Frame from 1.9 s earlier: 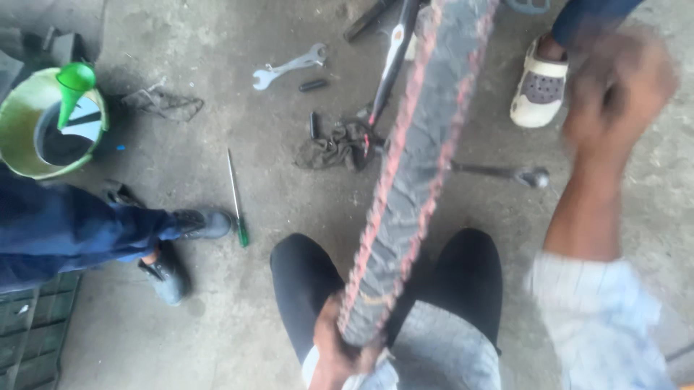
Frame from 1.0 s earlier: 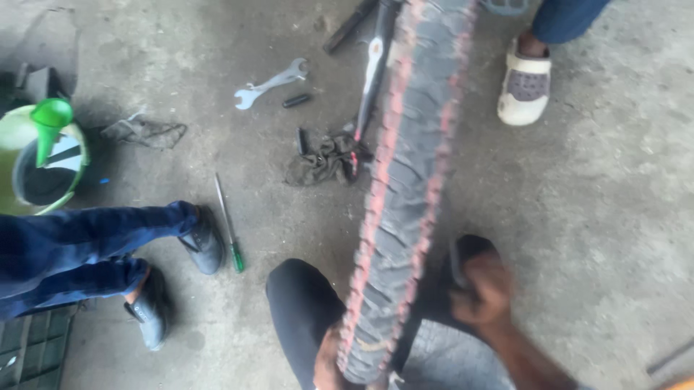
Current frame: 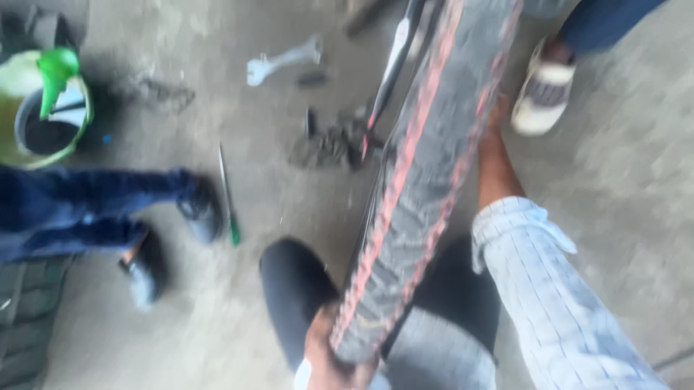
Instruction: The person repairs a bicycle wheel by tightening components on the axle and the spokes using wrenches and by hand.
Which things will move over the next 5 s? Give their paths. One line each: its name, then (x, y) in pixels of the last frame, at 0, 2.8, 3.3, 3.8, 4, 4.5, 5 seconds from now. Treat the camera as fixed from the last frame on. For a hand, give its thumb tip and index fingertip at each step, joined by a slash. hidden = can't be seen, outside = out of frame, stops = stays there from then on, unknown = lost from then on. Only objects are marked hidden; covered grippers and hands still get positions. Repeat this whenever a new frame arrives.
bicycle with red-striped knobby tire: (436, 173) (472, 220) (472, 220) (472, 220) (465, 178) (438, 174) (434, 181)
right hand: (480, 75)/(482, 77) (429, 267)/(448, 250) (441, 261)/(460, 246) (442, 269)/(460, 258) (544, 203)/(529, 204) (423, 206)/(417, 219) (505, 44)/(505, 63)

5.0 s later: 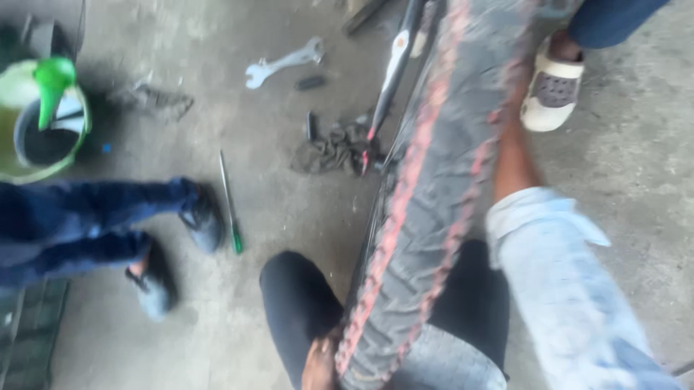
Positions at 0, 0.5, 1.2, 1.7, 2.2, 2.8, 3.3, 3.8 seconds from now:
bicycle with red-striped knobby tire: (439, 190) (424, 199) (427, 203) (417, 194) (426, 202) (422, 195) (409, 205) (442, 198)
metal socket wrench: hidden hidden (514, 110) (481, 202) (455, 275) (453, 272) hidden hidden
left hand: (365, 354)/(322, 330) (356, 354)/(332, 321) (338, 340)/(339, 328) (341, 336)/(347, 327) (331, 340)/(341, 334) (332, 331)/(346, 331) (323, 345)/(337, 340) (357, 358)/(353, 327)
right hand: (509, 49)/(509, 67) (559, 141)/(562, 143) (545, 46)/(570, 41) (562, 175)/(572, 172) (478, 276)/(477, 271) (467, 291)/(462, 284) (432, 286)/(425, 283) (438, 206)/(431, 204)

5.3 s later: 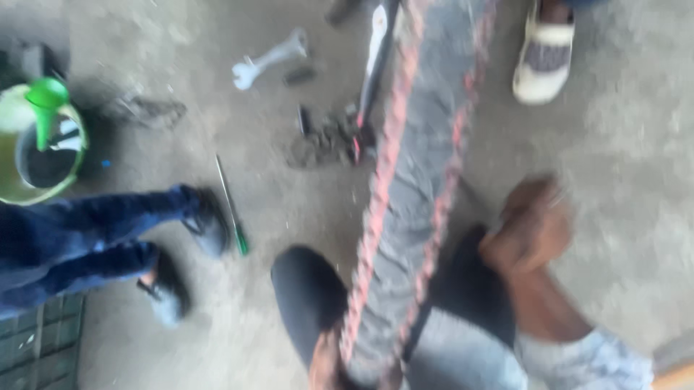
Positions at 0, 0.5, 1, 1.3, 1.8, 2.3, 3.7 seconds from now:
bicycle with red-striped knobby tire: (418, 184) (440, 188) (409, 178) (427, 179) (387, 191) (417, 185) (470, 157)
left hand: (387, 344)/(339, 312) (387, 341)/(338, 310) (384, 328)/(327, 311) (402, 344)/(343, 324) (390, 357)/(342, 325) (405, 347)/(338, 311) (451, 343)/(375, 292)
right hand: (519, 203)/(516, 192) (438, 141)/(437, 139) (437, 209)/(430, 214) (452, 204)/(444, 217) (464, 154)/(462, 150) (448, 160)/(439, 164) (587, 38)/(571, 68)

